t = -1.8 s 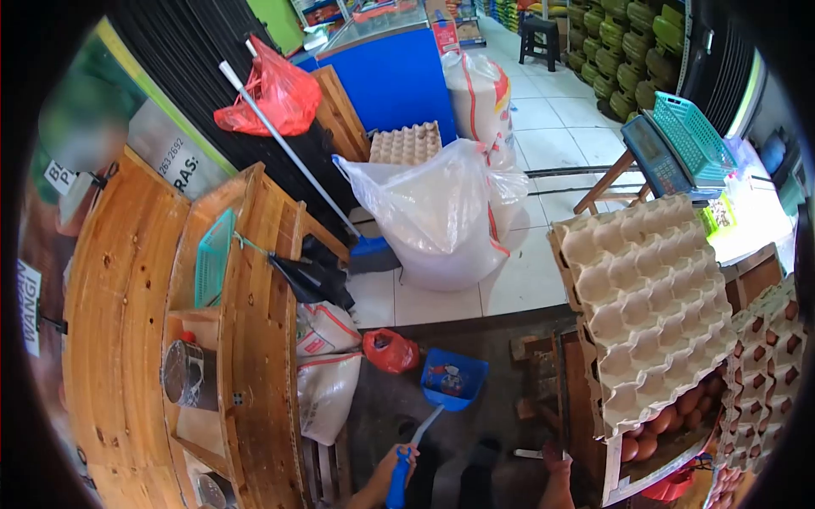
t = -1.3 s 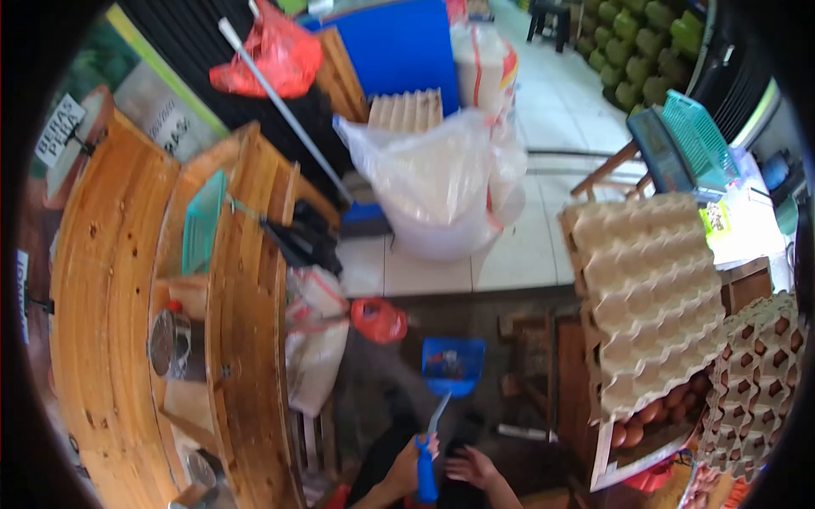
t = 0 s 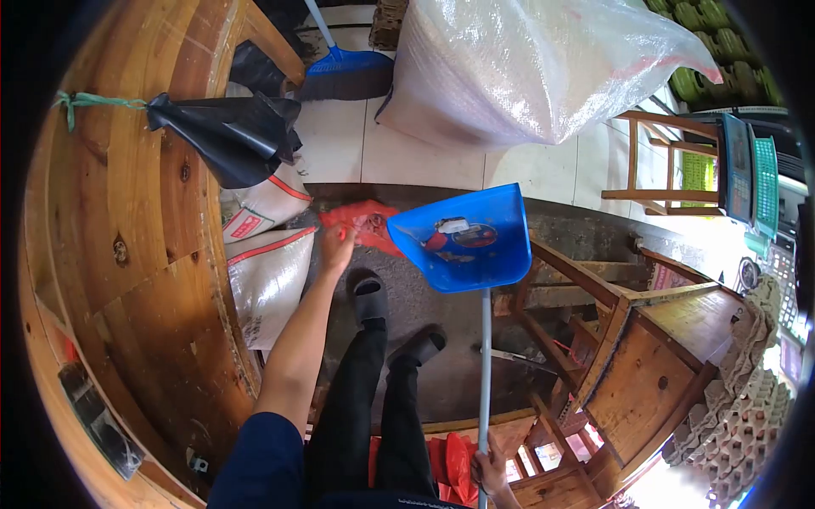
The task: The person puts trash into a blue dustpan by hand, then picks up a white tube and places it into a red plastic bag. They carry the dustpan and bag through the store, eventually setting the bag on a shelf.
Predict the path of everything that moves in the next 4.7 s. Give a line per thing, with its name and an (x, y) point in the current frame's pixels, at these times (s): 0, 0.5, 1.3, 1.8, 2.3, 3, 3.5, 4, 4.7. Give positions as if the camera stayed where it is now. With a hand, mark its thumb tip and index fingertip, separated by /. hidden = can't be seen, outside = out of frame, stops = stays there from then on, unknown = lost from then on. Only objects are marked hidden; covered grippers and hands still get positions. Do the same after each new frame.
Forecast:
blue long-handled dustpan: (469, 242) (448, 223) (397, 224) (489, 278) (489, 333) outside outside outside (557, 464)
small red plastic trash bag: (364, 224) (371, 240) (374, 259) (386, 244) (387, 251) outside outside outside (552, 505)
left hand: (352, 226)/(351, 225) (367, 247)/(371, 246) (353, 258)/(357, 249) (391, 249)/(374, 245) (372, 256)/(369, 251) outside outside outside outside
right hand: (476, 451)/(485, 426) (491, 427)/(508, 399) (470, 402)/(481, 376) (505, 450)/(511, 428) (487, 469)/(481, 458) outside outside outside (564, 413)/(553, 401)

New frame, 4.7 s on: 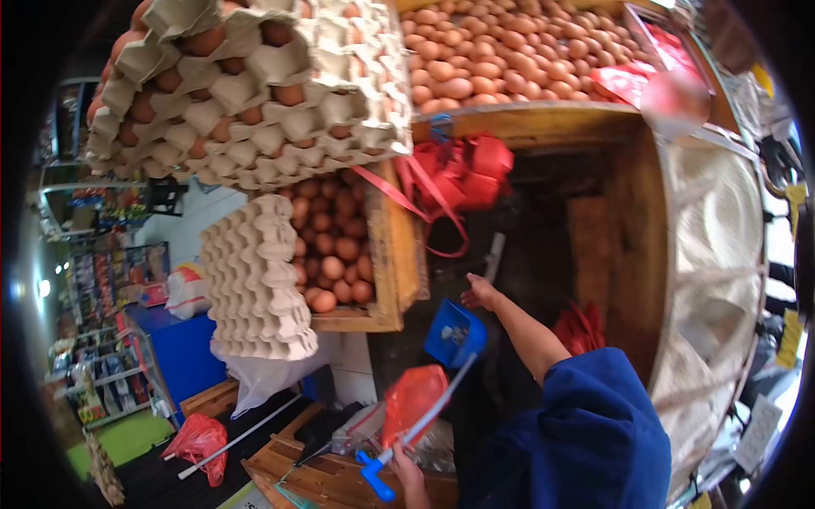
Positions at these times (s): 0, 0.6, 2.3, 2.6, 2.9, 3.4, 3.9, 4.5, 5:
blue long-handled dustpan: (455, 337) (407, 360) (467, 395) (456, 401) (429, 447) (449, 479) (395, 457) (290, 439) (265, 452)
small red plastic trash bag: (413, 403) (390, 427) (508, 423) (497, 429) (479, 479) (487, 488) (428, 482) (307, 464) (278, 489)
left hand: (396, 436)/(401, 432) (382, 456)/(384, 452) (521, 446)/(523, 446) (514, 452)/(516, 453) (503, 496)/(505, 498) (491, 499)/(492, 493) (429, 492)/(433, 485) (314, 468)/(321, 467) (283, 494)/(275, 483)
right hand: (468, 268)/(465, 274) (501, 313)/(501, 313) (430, 406)/(416, 408) (425, 389)/(414, 387) (406, 360)/(397, 352) (386, 361)/(380, 351) (335, 397)/(333, 389) (328, 465)/(321, 462) (262, 446)/(261, 441)

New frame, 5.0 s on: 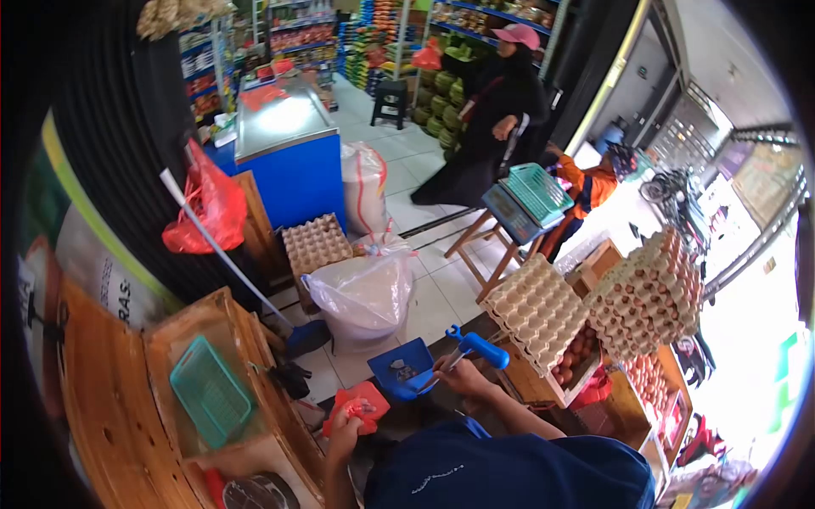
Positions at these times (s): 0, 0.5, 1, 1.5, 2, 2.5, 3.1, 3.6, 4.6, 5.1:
blue long-handled dustpan: (404, 370) (434, 350) (419, 324) (420, 261) (438, 192) (460, 145) hidden hidden (468, 92) (467, 66)
small red plastic trash bag: (358, 406) (344, 391) (293, 328) (265, 266) (292, 177) (376, 138) hidden hidden (460, 67) (452, 50)
left hand: (359, 415)/(365, 398) (326, 362)/(307, 363) (266, 310)/(265, 304) (244, 253)/(248, 252) (262, 167)/(265, 165) (340, 111)/(342, 111) unknown
right hand: (436, 371)/(436, 366) (446, 347)/(443, 342) (440, 301)/(441, 298) (459, 240)/(460, 235) (499, 164)/(499, 170) (509, 151)/(512, 158) unknown

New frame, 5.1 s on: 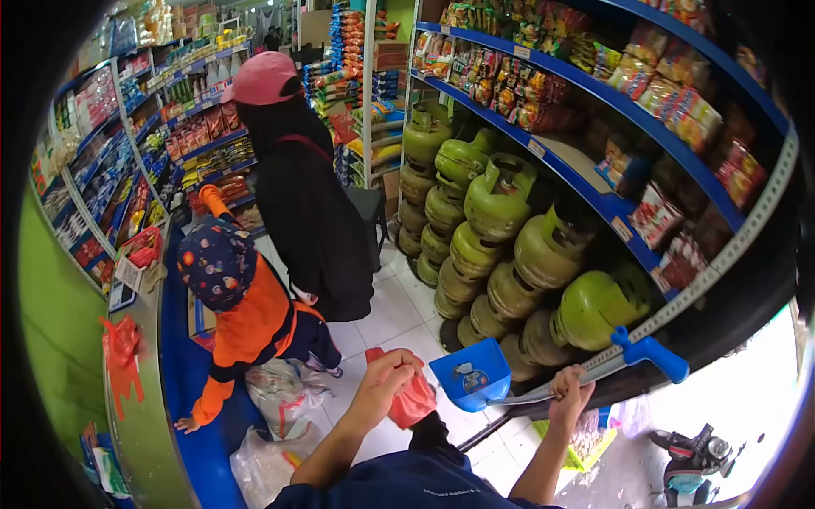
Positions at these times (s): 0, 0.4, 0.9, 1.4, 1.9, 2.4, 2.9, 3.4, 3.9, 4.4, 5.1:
blue long-handled dustpan: (471, 375) (436, 229) (374, 140) (346, 117) (320, 107) (306, 103) (305, 118) (298, 115) (298, 109) (289, 73) (282, 75)
small red plastic trash bag: (407, 394) (399, 225) (353, 132) (329, 105) (286, 92) (285, 91) (283, 114) (277, 112) (281, 91) (285, 70) (277, 65)
left hand: (410, 369)/(418, 375) (393, 213)/(392, 220) (364, 130)/(365, 135) (326, 102)/(326, 107) (297, 89)/(296, 93) (285, 89)/(285, 93) (284, 106)/(286, 111) (278, 108)/(278, 113) (285, 87)/(285, 90) (281, 69)/(283, 71) (276, 64)/(277, 65)
right hand: (569, 365)/(570, 376) (483, 194)/(487, 200) (415, 113)/(420, 119) (373, 92)/(376, 96) (350, 79)/(351, 85) (332, 72)/(332, 77) (321, 81)/(321, 84) (310, 88)/(310, 92) (304, 89)/(304, 90) (298, 57)/(300, 59) (285, 68)/(287, 69)

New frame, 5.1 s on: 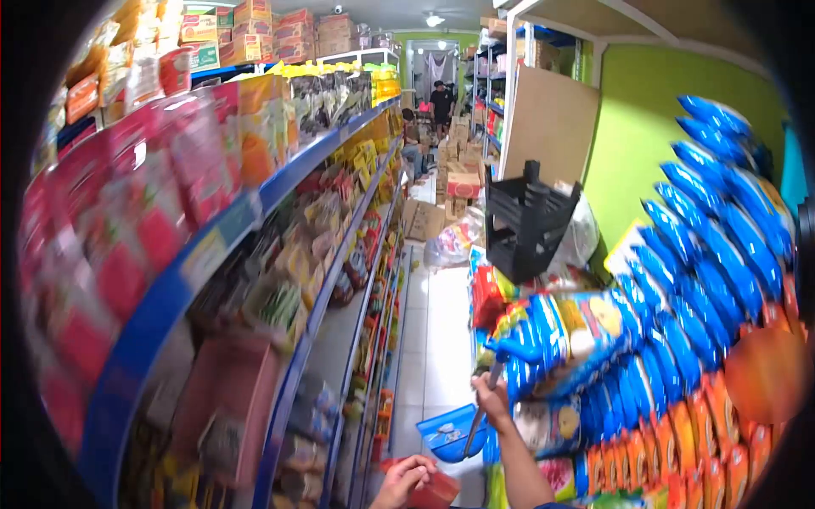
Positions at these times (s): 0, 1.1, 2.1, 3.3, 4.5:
blue long-handled dustpan: (453, 433) (442, 180) (459, 138) (459, 152) (465, 158)
small red plastic trash bag: (430, 487) (433, 178) (437, 145) stops
left hand: (426, 464)/(434, 470) (424, 173)/(427, 176) (431, 143)/(433, 145) stops
right hand: (476, 375)/(481, 388) (447, 161)/(449, 164) (473, 111)/(474, 112) (470, 128)/(476, 126) (481, 135)/(487, 133)

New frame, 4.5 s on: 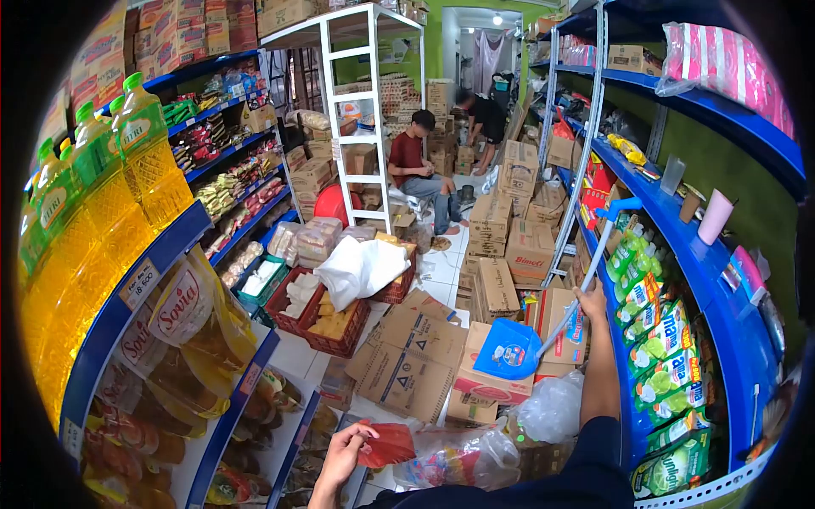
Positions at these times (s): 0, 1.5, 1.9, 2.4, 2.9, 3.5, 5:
small red plastic trash bag: (386, 443) (455, 443) (446, 455) (427, 470) (416, 443) (441, 460) (430, 476)
left hand: (365, 430)/(377, 434) (433, 419)/(434, 401) (410, 411)/(415, 400) (440, 428)/(437, 404) (424, 406)/(435, 416) (430, 422)/(435, 411) (425, 416)/(420, 416)
right hand: (577, 285)/(595, 274) (531, 400)/(508, 415) (526, 404)/(507, 419) (463, 400)/(466, 376) (420, 447)/(436, 420) (446, 397)/(438, 399) (433, 435)/(443, 432)

